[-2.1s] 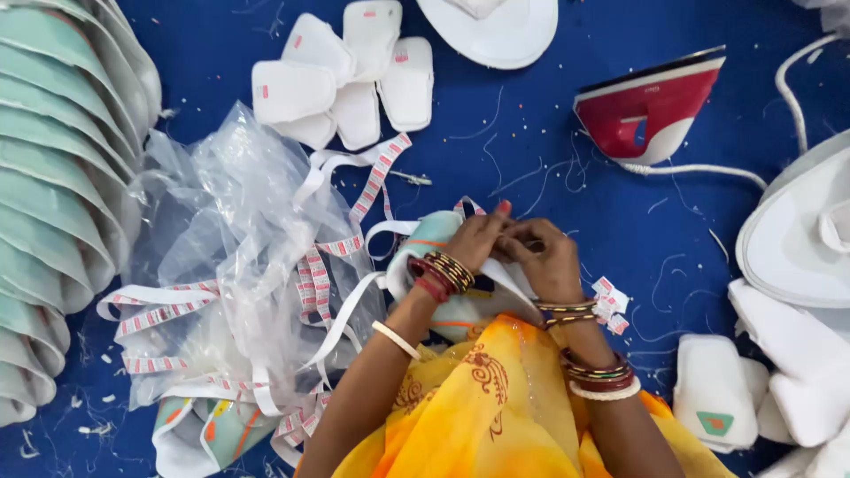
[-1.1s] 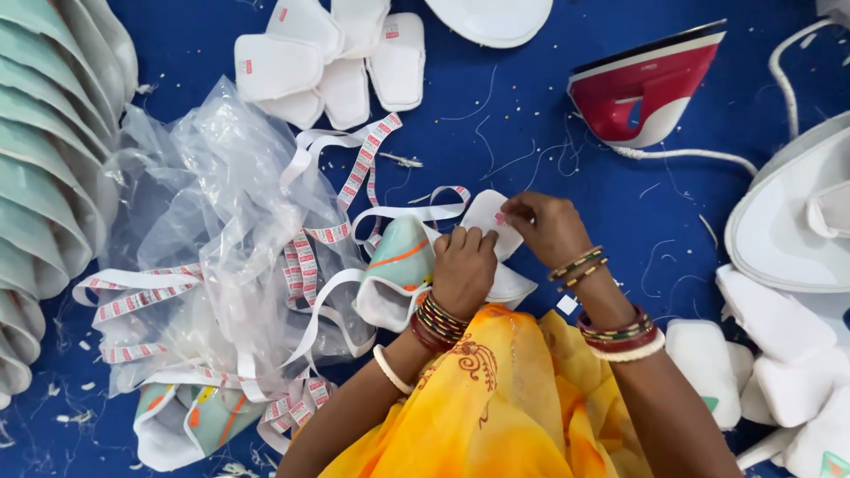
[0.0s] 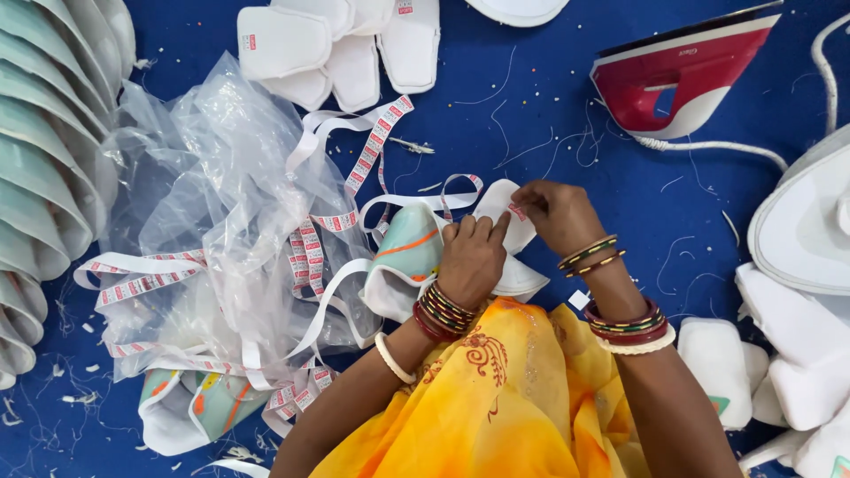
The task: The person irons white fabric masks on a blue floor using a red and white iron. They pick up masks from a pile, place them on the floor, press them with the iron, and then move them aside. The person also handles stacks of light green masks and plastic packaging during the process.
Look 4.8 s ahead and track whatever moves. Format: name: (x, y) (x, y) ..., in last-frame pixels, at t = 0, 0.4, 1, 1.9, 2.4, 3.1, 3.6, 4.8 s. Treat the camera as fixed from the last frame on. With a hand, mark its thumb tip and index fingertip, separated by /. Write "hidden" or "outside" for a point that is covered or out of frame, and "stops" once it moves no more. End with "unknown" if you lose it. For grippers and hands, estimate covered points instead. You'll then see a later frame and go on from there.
red and white iron: (677, 77) (677, 77) (677, 77) (580, 165) (560, 191) (542, 208) (560, 133) (704, 155)
mint and white fabric piece: (445, 259) (446, 259) (446, 259) (445, 258) (446, 260) (444, 263) (450, 272) outside
left hand: (499, 244)/(508, 211) (498, 244)/(507, 211) (497, 243)/(508, 206) (492, 242)/(504, 207) (493, 245)/(500, 220) (482, 244)/(483, 228) (502, 261)/(496, 246) (616, 152)/(595, 145)
right hand: (525, 207)/(519, 194) (513, 200)/(515, 191) (515, 200)/(519, 184) (557, 163)/(601, 151) (510, 194)/(555, 183) (503, 208)/(537, 197) (535, 142)/(579, 130) outside

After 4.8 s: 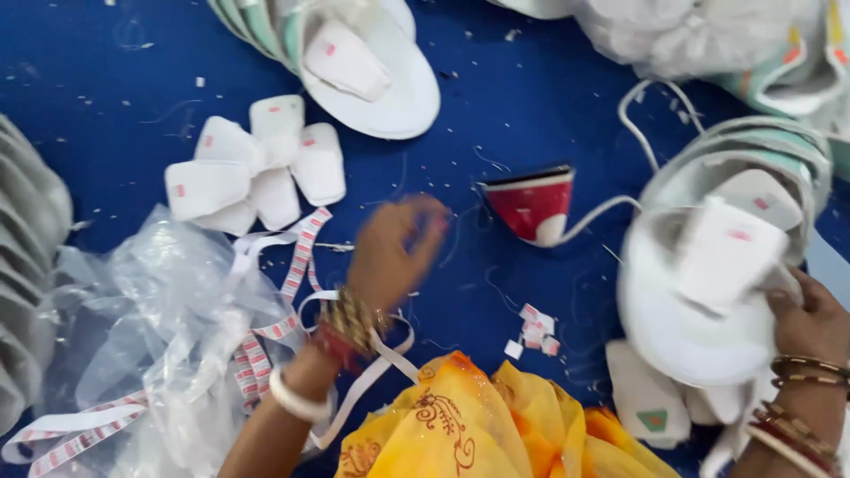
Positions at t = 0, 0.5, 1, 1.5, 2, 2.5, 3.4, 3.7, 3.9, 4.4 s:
mint and white fabric piece: (711, 279) (688, 265) stops
mint and white fabric piece: (365, 69) (328, 83) (293, 154) (387, 405) (403, 326) (404, 323) (398, 313) stops
left hand: (442, 232)/(427, 229) (329, 134)/(325, 148) (265, 207)/(265, 200) (385, 335)/(355, 345) (413, 276)/(433, 297) (385, 260)/(427, 272) (442, 289)/(443, 274) stops

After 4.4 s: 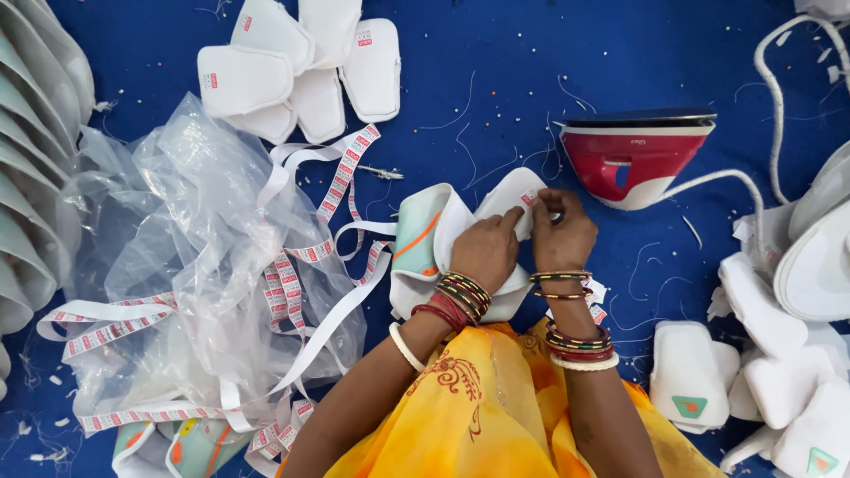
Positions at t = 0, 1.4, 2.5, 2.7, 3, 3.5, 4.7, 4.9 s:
red and white iron: (635, 159) (574, 198) (560, 206) (566, 123) (660, 142) (665, 102) stops
mint and white fabric piece: (460, 252) (459, 254) (463, 255) (466, 265) (457, 276) (488, 278) outside outside
mint and white fabric piece: outside outside outside outside outside outside outside (454, 99)
left hand: (513, 233)/(519, 209) (513, 242)/(522, 209) (484, 231)/(460, 215) (464, 231)/(442, 213) (420, 265)/(388, 253) (499, 351)/(478, 382) outside (350, 44)/(347, 67)
right hand: (537, 199)/(545, 193) (531, 186)/(580, 185) (512, 205)/(551, 196) (537, 131)/(578, 118) (627, 169)/(657, 149) (569, 283)/(538, 252) outside/(834, 262) (584, 236)/(570, 206)

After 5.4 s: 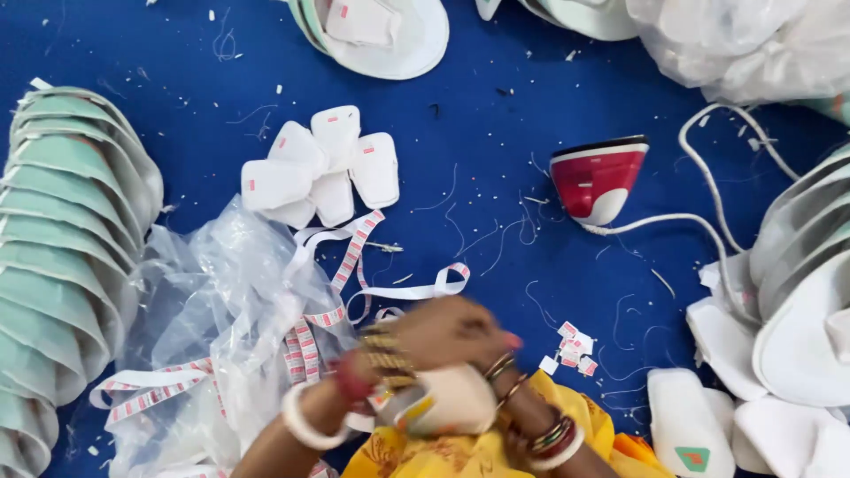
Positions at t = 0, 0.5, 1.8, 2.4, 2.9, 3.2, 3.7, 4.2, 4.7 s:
red and white iron: (598, 179) (598, 179) (598, 179) (598, 179) (598, 179) (585, 193) (556, 258) (545, 271) (549, 272)
mint and white fabric piece: (438, 392) (470, 322) (458, 316) stops
left hand: (496, 342)/(485, 339) (459, 234)/(504, 265) (510, 308)/(518, 282) (510, 308)/(520, 273) (510, 305)/(520, 272) (510, 302)/(521, 276) (509, 301)/(518, 279) (510, 309)/(507, 288) (517, 310)/(508, 291)
right hand: (475, 317)/(459, 304) (512, 275)/(523, 254) (539, 271)/(543, 267) (533, 269)/(539, 266) (572, 239)/(615, 228) (581, 204)/(593, 196) (524, 257)/(564, 259) (512, 270)/(550, 268) (516, 272)/(549, 269)

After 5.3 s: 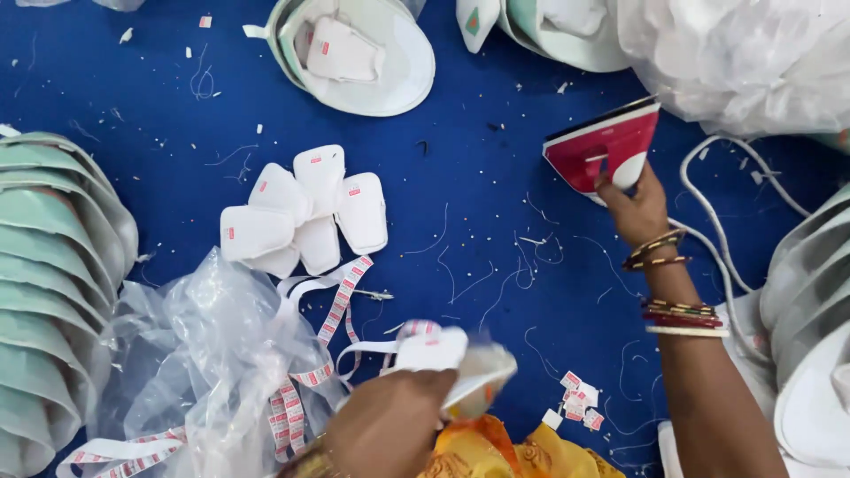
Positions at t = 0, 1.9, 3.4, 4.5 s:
red and white iron: (606, 149) (543, 131) stops
mint and white fabric piece: (445, 372) (786, 384) (439, 340) (377, 140)
stack of mint and white fabric pieces: (810, 312) (817, 300) (412, 281) (358, 42)
left hand: (426, 418)/(441, 385) (365, 389)/(382, 354) (342, 278)/(351, 256) (308, 61)/(306, 46)
right hand: (596, 180)/(611, 153) outside (465, 266)/(461, 224) (397, 74)/(395, 32)

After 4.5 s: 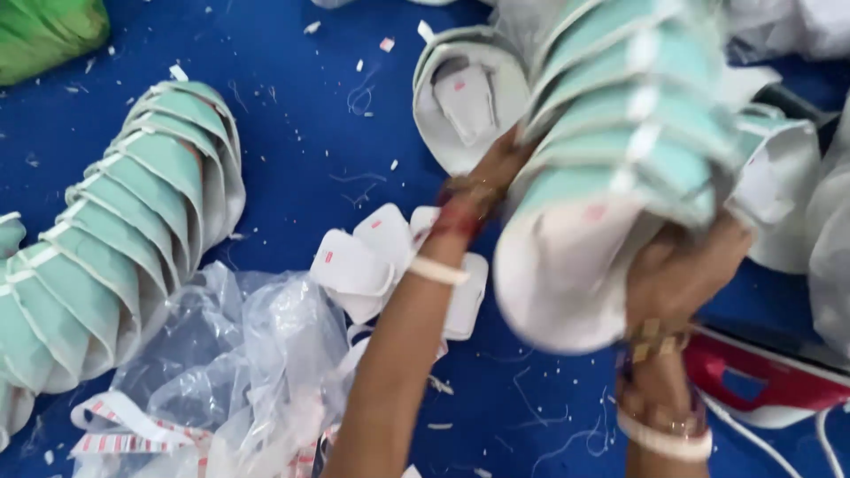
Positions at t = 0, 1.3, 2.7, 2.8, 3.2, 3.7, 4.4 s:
mint and white fabric piece: (591, 259) hidden (637, 161) (637, 161) (588, 133) (606, 132) (606, 132)
stack of mint and white fabric pieces: (622, 153) hidden (676, 115) (676, 115) (645, 66) stops
white padded tongue piece with green logo: (686, 124) (686, 124) (686, 124) (686, 124) (686, 124) (711, 111) (743, 95)
left hand: (543, 137)/(543, 117) outside (523, 333)/(532, 302) (528, 329)/(533, 296) (530, 332)/(533, 293) (533, 330)/(536, 290) (538, 326)/(541, 286)
right hand: (678, 226)/(715, 192) outside (611, 366)/(668, 314) (623, 227)/(717, 210) (617, 122)/(659, 112) (714, 128)/(702, 114) (733, 137)/(751, 124)

